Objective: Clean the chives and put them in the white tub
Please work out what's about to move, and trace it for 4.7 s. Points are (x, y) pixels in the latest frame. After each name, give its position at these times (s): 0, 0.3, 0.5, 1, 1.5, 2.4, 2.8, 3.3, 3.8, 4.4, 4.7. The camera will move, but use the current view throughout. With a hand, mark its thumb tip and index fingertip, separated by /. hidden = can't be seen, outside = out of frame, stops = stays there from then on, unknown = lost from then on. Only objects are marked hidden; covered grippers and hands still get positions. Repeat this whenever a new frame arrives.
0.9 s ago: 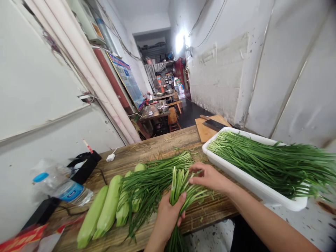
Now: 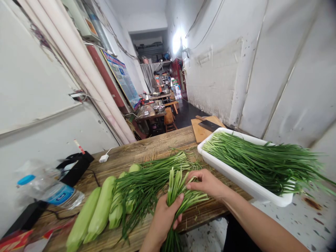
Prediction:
bunch of green chives: (177, 202) (177, 203) (177, 202) (176, 202) (175, 201) (177, 200) (179, 199) (182, 202) (185, 202) (181, 201) (180, 200)
left hand: (185, 193)/(182, 203) (185, 194)/(183, 200) (185, 194)/(183, 200) (184, 193)/(180, 202) (183, 194)/(179, 205) (184, 193)/(181, 201) (187, 194)/(183, 197) (191, 198)/(185, 201) (193, 198)/(186, 194) (188, 197)/(183, 202) (188, 195)/(182, 200)
right hand: (185, 188)/(186, 187) (187, 189)/(188, 190) (191, 183)/(191, 185) (197, 166)/(193, 167) (195, 168)/(196, 173) (188, 187)/(187, 185) (190, 185)/(188, 185) (186, 188)/(187, 191) (194, 195)/(188, 195) (195, 161)/(197, 166) (190, 175)/(192, 176)

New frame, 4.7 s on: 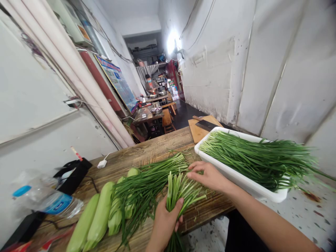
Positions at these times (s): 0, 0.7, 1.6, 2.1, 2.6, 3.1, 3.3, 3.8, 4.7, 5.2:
left hand: (185, 196)/(181, 202) (187, 194)/(182, 198) (189, 197)/(184, 200) (186, 198)/(182, 202) (184, 197)/(180, 201) (183, 199)/(178, 203) (184, 198)/(179, 203) (184, 193)/(183, 201) (184, 192)/(185, 196) (182, 194)/(182, 197)
right hand: (187, 176)/(189, 177) (183, 187)/(188, 189) (189, 187)/(189, 193) (198, 171)/(197, 174) (187, 188)/(191, 192) (190, 168)/(196, 172) (182, 182)/(184, 183) (189, 178)/(193, 182) (192, 163)/(197, 174) (191, 182)/(193, 184)

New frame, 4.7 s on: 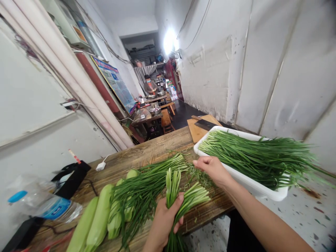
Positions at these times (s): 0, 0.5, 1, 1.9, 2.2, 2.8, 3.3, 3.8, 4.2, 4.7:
left hand: (184, 193)/(185, 196) (182, 195)/(182, 198) (182, 197)/(181, 204) (182, 193)/(179, 210) (183, 195)/(180, 210) (184, 195)/(181, 209) (182, 199)/(180, 215) (183, 194)/(180, 209) (183, 193)/(180, 207) (186, 192)/(183, 205)
right hand: (191, 163)/(196, 174) (190, 182)/(193, 184) (191, 163)/(203, 177) (194, 165)/(198, 174) (186, 183)/(183, 177) (184, 184)/(184, 187) (185, 187)/(187, 185) (182, 181)/(186, 188) (191, 159)/(197, 169) (184, 180)/(190, 181)

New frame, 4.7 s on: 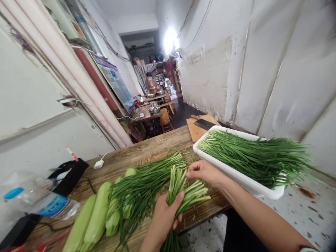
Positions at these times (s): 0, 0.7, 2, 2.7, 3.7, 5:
bunch of green chives: (179, 200) (177, 205) (179, 212) (181, 211) (177, 211) (177, 207)
left hand: (185, 190)/(182, 203) (186, 196)/(185, 201) (188, 201)/(185, 209) (190, 200)/(187, 209) (184, 201)/(180, 207) (184, 198)/(183, 202)
right hand: (184, 178)/(189, 180) (184, 188)/(178, 192) (188, 186)/(198, 189) (186, 196)/(183, 198) (188, 165)/(188, 168) (184, 192)/(182, 193)

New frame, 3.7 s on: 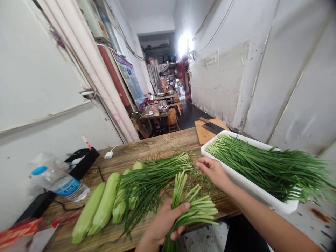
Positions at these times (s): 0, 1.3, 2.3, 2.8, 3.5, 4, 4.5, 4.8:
left hand: (190, 201)/(185, 207) (190, 198)/(188, 202) (191, 199)/(188, 210) (190, 201)/(186, 209) (191, 202)/(187, 217) (187, 202)/(184, 209) (187, 201)/(185, 206) (190, 196)/(188, 202)
right hand: (196, 167)/(195, 169) (191, 192)/(188, 193) (199, 170)/(195, 174) (191, 186)/(190, 193) (186, 200)/(184, 203) (201, 164)/(211, 175) (196, 166)/(204, 175) (185, 186)/(191, 189)

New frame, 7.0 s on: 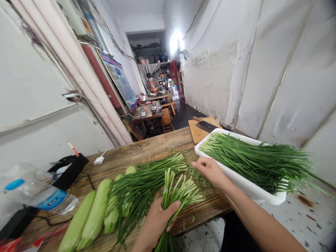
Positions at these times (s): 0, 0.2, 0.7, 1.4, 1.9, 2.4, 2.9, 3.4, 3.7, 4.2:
left hand: (181, 200)/(177, 207) (179, 200)/(175, 206) (179, 199)/(175, 203) (178, 198)/(173, 202) (175, 199)/(170, 202) (177, 200)/(171, 203) (174, 200)/(169, 202) (178, 200)/(174, 204) (185, 195)/(181, 200) (182, 196)/(180, 201)
right hand: (191, 165)/(199, 174) (191, 167)/(197, 178) (193, 173)/(193, 180) (190, 173)/(193, 178) (193, 179)/(185, 180) (189, 181)/(189, 186) (191, 174)/(195, 180) (189, 167)/(201, 179) (175, 189)/(181, 190) (183, 177)/(186, 181)

